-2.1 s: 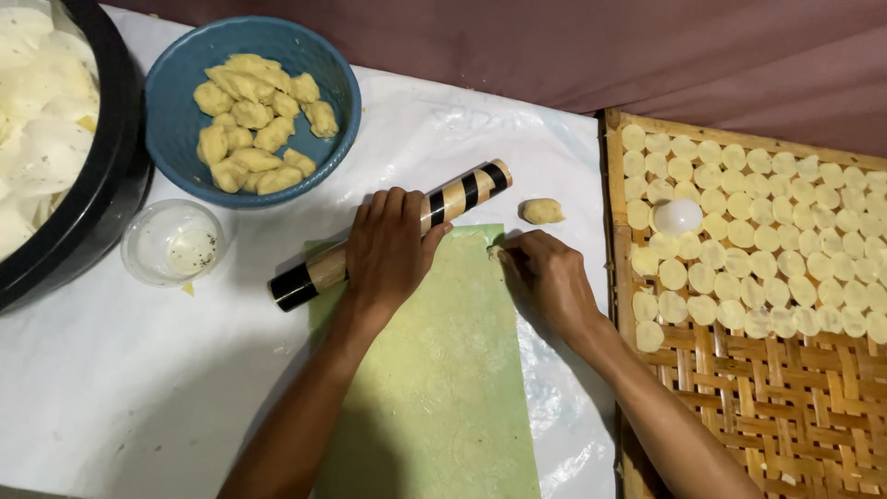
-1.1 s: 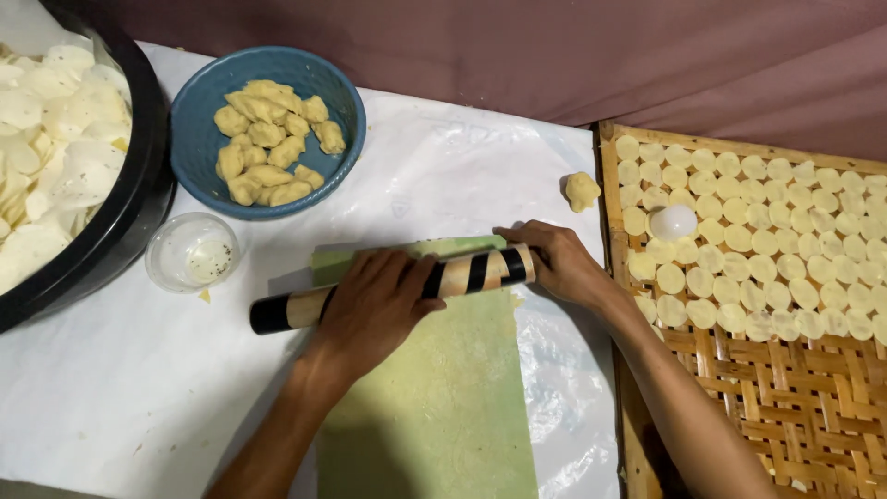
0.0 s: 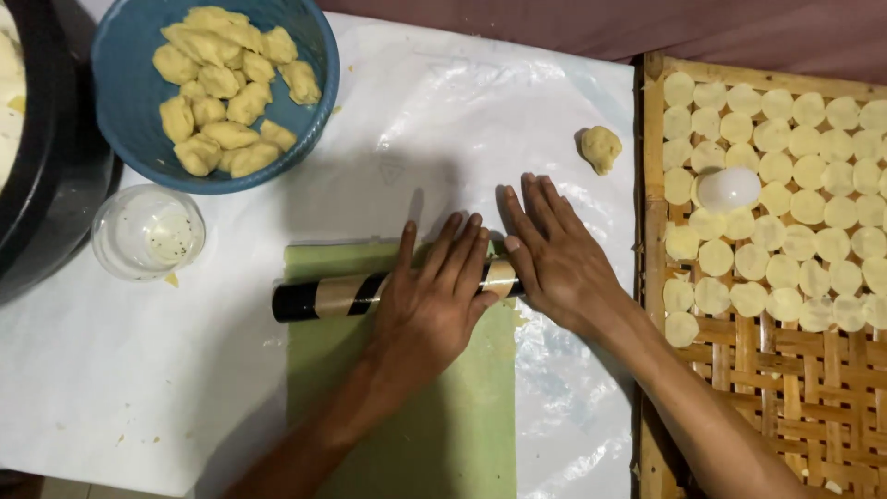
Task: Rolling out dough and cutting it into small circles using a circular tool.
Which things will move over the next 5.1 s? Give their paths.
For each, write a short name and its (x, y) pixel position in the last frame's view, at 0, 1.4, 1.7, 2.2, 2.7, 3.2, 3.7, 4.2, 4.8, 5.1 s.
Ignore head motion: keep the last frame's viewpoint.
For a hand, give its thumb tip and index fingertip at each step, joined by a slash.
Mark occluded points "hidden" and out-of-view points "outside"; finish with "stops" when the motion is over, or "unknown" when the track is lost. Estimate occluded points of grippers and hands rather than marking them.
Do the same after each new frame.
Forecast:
black-striped rolling pin: (423, 287) (418, 289) (417, 264) (433, 319) (429, 326) (428, 328) (417, 313) (418, 249) (415, 277) (419, 278)
thin scrap of dough: (495, 249) (495, 249) (495, 249) (487, 242) (499, 246) (495, 278) (469, 256) stops
left hand: (500, 293)/(488, 233) (480, 280)/(460, 224) (468, 223)/(445, 163) (446, 329)/(475, 298) (442, 333)/(475, 306) (437, 334)/(476, 306) (468, 326)/(472, 291) (487, 244)/(464, 181) (483, 291)/(462, 218) (449, 297)/(453, 254)
right hand: (503, 241)/(503, 190) (514, 268)/(531, 215) (515, 215)/(521, 168) (502, 247)/(485, 222) (511, 246)/(503, 226) (512, 294)/(499, 276) (536, 297)/(543, 291) (507, 212)/(515, 162) (508, 234)/(521, 185) (498, 283)/(512, 228)

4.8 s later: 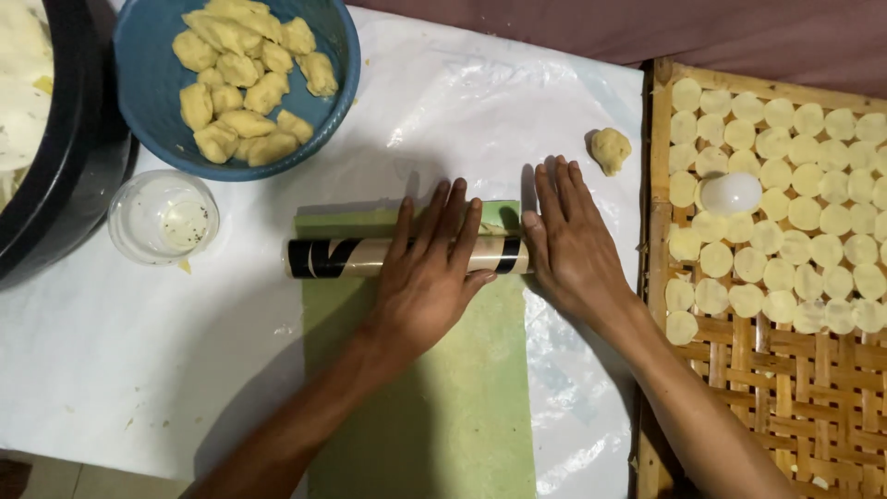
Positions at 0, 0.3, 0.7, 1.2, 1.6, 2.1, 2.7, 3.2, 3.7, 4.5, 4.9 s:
black-striped rolling pin: (432, 256) (437, 257) (433, 217) (441, 184) (432, 212) (433, 261) (433, 205) (439, 162) (430, 165) stops
thin scrap of dough: (493, 229) (493, 229) (493, 229) (493, 229) (493, 229) (493, 229) (493, 229) (493, 229) (493, 229) (472, 212) (464, 227)
left hand: (497, 273)/(482, 199) (466, 276)/(472, 233) (474, 188)/(461, 143) (488, 112)/(457, 51) (475, 238)/(470, 189) (474, 277)/(474, 234) (490, 206)/(466, 148) (485, 110)/(457, 57) (462, 154)/(409, 154) (441, 118)/(419, 149) (441, 119)/(420, 146)
right hand: (525, 217)/(538, 171) (513, 264)/(528, 212) (518, 178)/(527, 136) (534, 94)/(535, 91) (579, 85)/(557, 105) (505, 264)/(515, 222) (509, 196)/(527, 139) (514, 86)/(521, 55) (583, 160)/(583, 158) (488, 211)/(490, 205) (478, 226)/(481, 217)

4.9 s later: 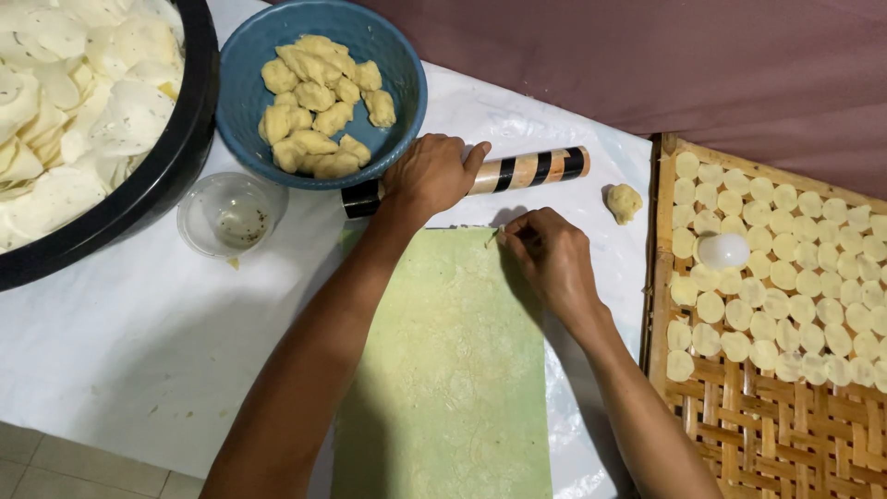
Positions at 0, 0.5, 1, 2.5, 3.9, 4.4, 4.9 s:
black-striped rolling pin: (468, 180) (467, 180) (467, 179) (465, 180) (467, 176) (494, 171) (449, 273)
thin scrap of dough: (499, 236) (497, 236) (499, 242) (499, 242) (486, 252) stops
left hand: (484, 145)/(457, 170) (485, 147)/(454, 169) (487, 146)/(454, 168) (485, 144)/(453, 171) (483, 143)/(454, 168) (519, 186)/(499, 155) (479, 284)/(495, 252)
right hand: (507, 240)/(511, 232) (492, 277)/(495, 250) (551, 248)/(550, 243) (551, 289)/(541, 277) (496, 257)/(496, 250) (535, 259)/(523, 233) (573, 298)/(556, 266)

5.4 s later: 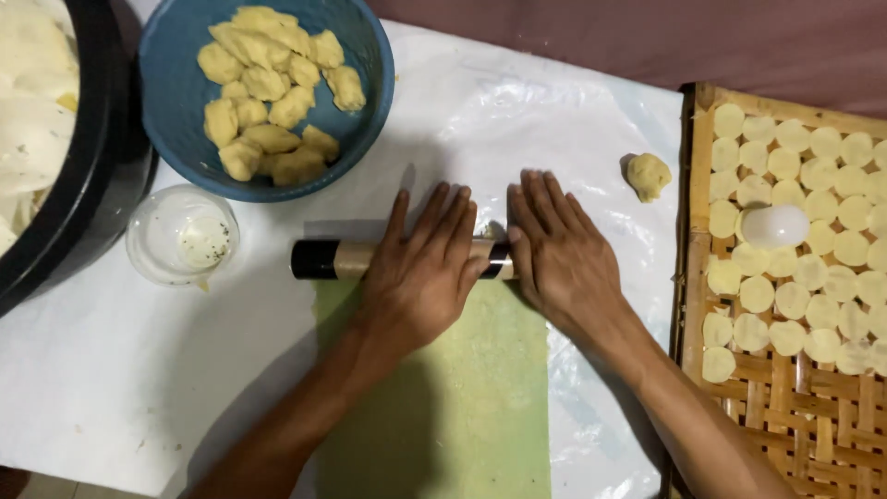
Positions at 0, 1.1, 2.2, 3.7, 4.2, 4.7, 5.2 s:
black-striped rolling pin: (443, 259) (457, 245) (467, 212) (247, 383) (246, 388) (246, 358) (246, 358)
green board covered with thin dough: (432, 388) (432, 388) (432, 388) (434, 393) (444, 408) (505, 407) (546, 379)
small white round cutter: (775, 226) (775, 226) (775, 226) (775, 226) (775, 226) (775, 226) (780, 264)
left hand: (490, 259)/(474, 205) (485, 256)/(467, 231) (457, 157)/(443, 167) (300, 410)/(261, 395) (343, 394)/(277, 360) (368, 290)/(382, 262) (415, 273)/(426, 242)
right hand: (508, 233)/(511, 187) (571, 124)/(564, 98) (480, 247)/(487, 254) (541, 246)/(520, 246) (574, 286)/(546, 270) (631, 303)/(640, 264) (749, 296)/(774, 256)

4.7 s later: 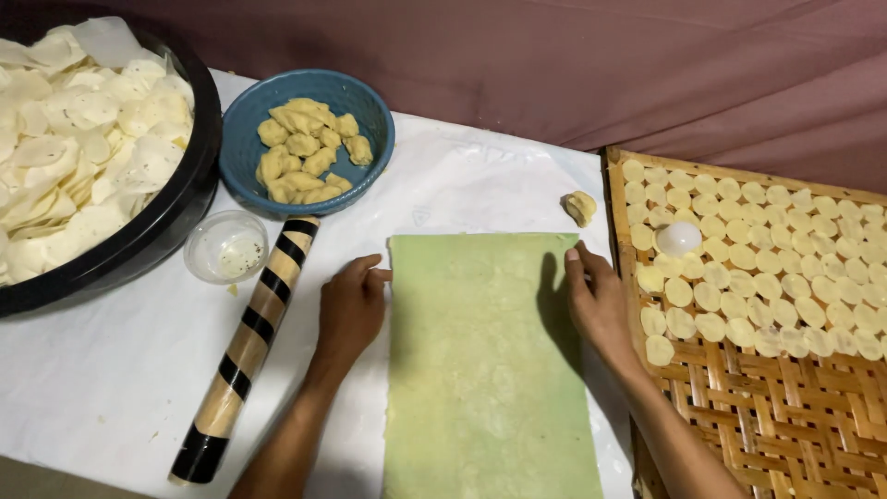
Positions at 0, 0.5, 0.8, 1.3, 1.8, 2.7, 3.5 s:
green board covered with thin dough: (488, 367) (520, 341) stops
small white round cutter: (678, 238) (681, 244) (622, 244) (448, 256) (440, 250) (486, 258) (471, 247)
left hand: (371, 274)/(381, 259) (409, 257)/(417, 235) (413, 260)/(435, 237) stops
right hand: (570, 254)/(578, 241) (663, 263)/(672, 232) (592, 251)/(637, 225) (441, 274)/(454, 244) (424, 262)/(453, 246) (473, 268)/(494, 246) (458, 256)/(481, 242)

